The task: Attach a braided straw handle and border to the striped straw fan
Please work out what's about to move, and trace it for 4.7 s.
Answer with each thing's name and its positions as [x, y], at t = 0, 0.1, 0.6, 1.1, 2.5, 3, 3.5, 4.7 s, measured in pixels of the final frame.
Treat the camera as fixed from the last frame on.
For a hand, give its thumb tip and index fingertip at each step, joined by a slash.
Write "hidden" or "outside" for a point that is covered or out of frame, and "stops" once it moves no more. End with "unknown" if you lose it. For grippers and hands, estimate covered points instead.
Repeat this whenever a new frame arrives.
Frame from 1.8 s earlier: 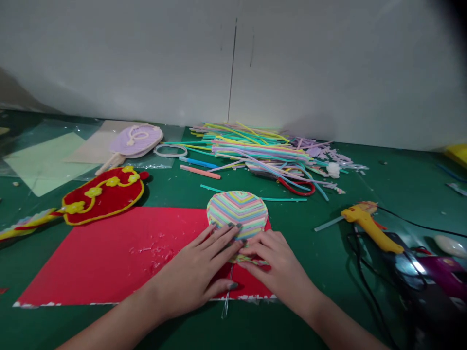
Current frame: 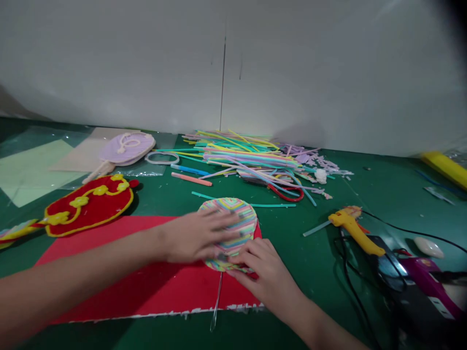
left hand: [220, 240]/[238, 223] [223, 233]/[240, 218] [221, 217]/[232, 199] [235, 229]/[247, 216] [244, 235]/[254, 218] [244, 236]/[255, 220] [242, 236]/[255, 219] [211, 193]/[214, 192]

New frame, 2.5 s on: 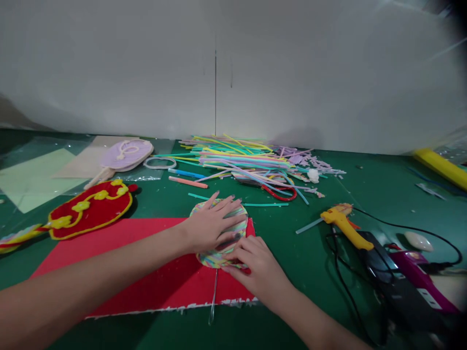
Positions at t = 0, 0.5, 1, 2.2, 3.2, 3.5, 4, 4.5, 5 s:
left hand: [237, 234]/[247, 218] [237, 235]/[248, 219] [235, 235]/[248, 219] [206, 196]/[209, 195] [222, 206]/[219, 200] [227, 203]/[225, 200] [226, 201]/[225, 202] [219, 209]/[223, 197] [216, 206]/[224, 198]

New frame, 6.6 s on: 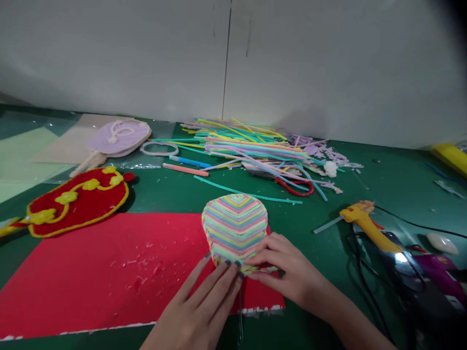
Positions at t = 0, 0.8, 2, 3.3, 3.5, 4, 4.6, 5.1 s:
pastel striped fan with braided border: [235, 227] [236, 231] [238, 234] [294, 237] [302, 187] [301, 195] [305, 208] [312, 210]
left hand: [220, 311]/[243, 286] [201, 263]/[215, 255] [204, 264]/[222, 248] [221, 299]/[246, 261] [229, 257]/[240, 231] [262, 258]/[247, 234] [253, 247]/[246, 238] [260, 257]/[246, 247]
right hand: [252, 275]/[247, 267] [253, 273]/[248, 267] [287, 234]/[283, 220] [313, 242]/[309, 238] unknown

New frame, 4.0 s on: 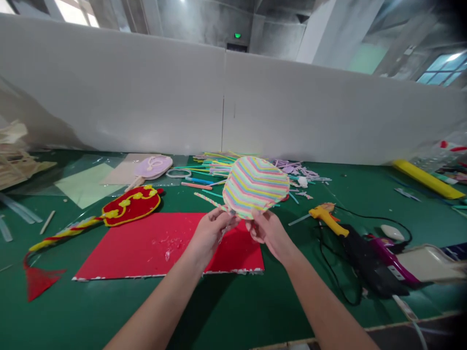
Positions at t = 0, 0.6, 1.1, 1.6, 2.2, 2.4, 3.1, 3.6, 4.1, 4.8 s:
pastel striped fan with braided border: [255, 186] [263, 196] [265, 195] [264, 196] [263, 196] [266, 196] [274, 195] [270, 195] [267, 195] [265, 196]
left hand: [237, 213]/[233, 211] [236, 217]/[234, 217] [240, 221]/[234, 221] [239, 221]/[234, 221] [239, 221]/[234, 220] [239, 222]/[236, 218] [240, 221]/[241, 219] [245, 228]/[238, 222] [247, 230]/[237, 231] [245, 230]/[235, 233]
right hand: [247, 214]/[246, 221] [245, 217]/[242, 214] [245, 220]/[243, 215] [244, 221]/[242, 214] [243, 221]/[244, 211] [245, 219]/[246, 215] [247, 216]/[251, 203] [243, 221]/[247, 204] stops

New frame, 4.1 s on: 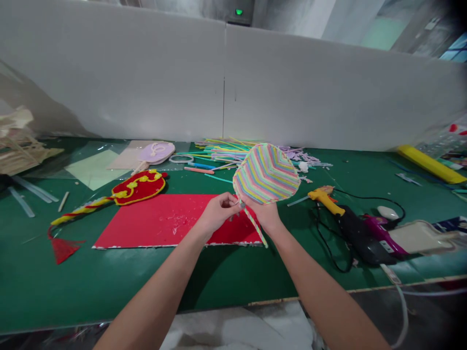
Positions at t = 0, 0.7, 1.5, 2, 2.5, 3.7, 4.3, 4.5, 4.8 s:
left hand: [246, 206]/[237, 207] [244, 205]/[235, 209] [246, 205]/[237, 208] [246, 200]/[241, 203] [244, 200]/[237, 205] [248, 204]/[237, 199] [247, 201]/[240, 201] stops

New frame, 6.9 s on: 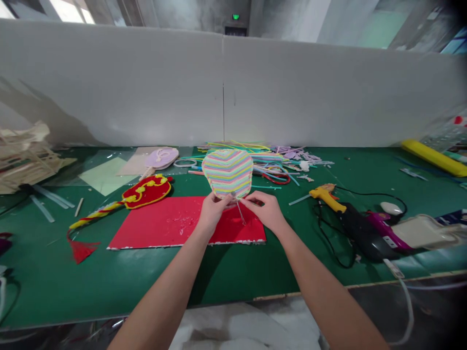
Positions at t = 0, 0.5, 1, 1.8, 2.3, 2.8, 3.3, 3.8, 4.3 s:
pastel striped fan with braided border: [228, 173] [229, 175] [224, 173] [217, 173] [210, 173] [213, 173] [215, 173] [219, 173] [221, 174]
right hand: [243, 200]/[244, 206] [244, 199]/[247, 199] [245, 198]/[248, 199] [247, 194]/[245, 195] [240, 199]/[236, 190] [241, 198]/[236, 192] [241, 198]/[237, 193] [241, 199]/[239, 201] [242, 199]/[241, 205]

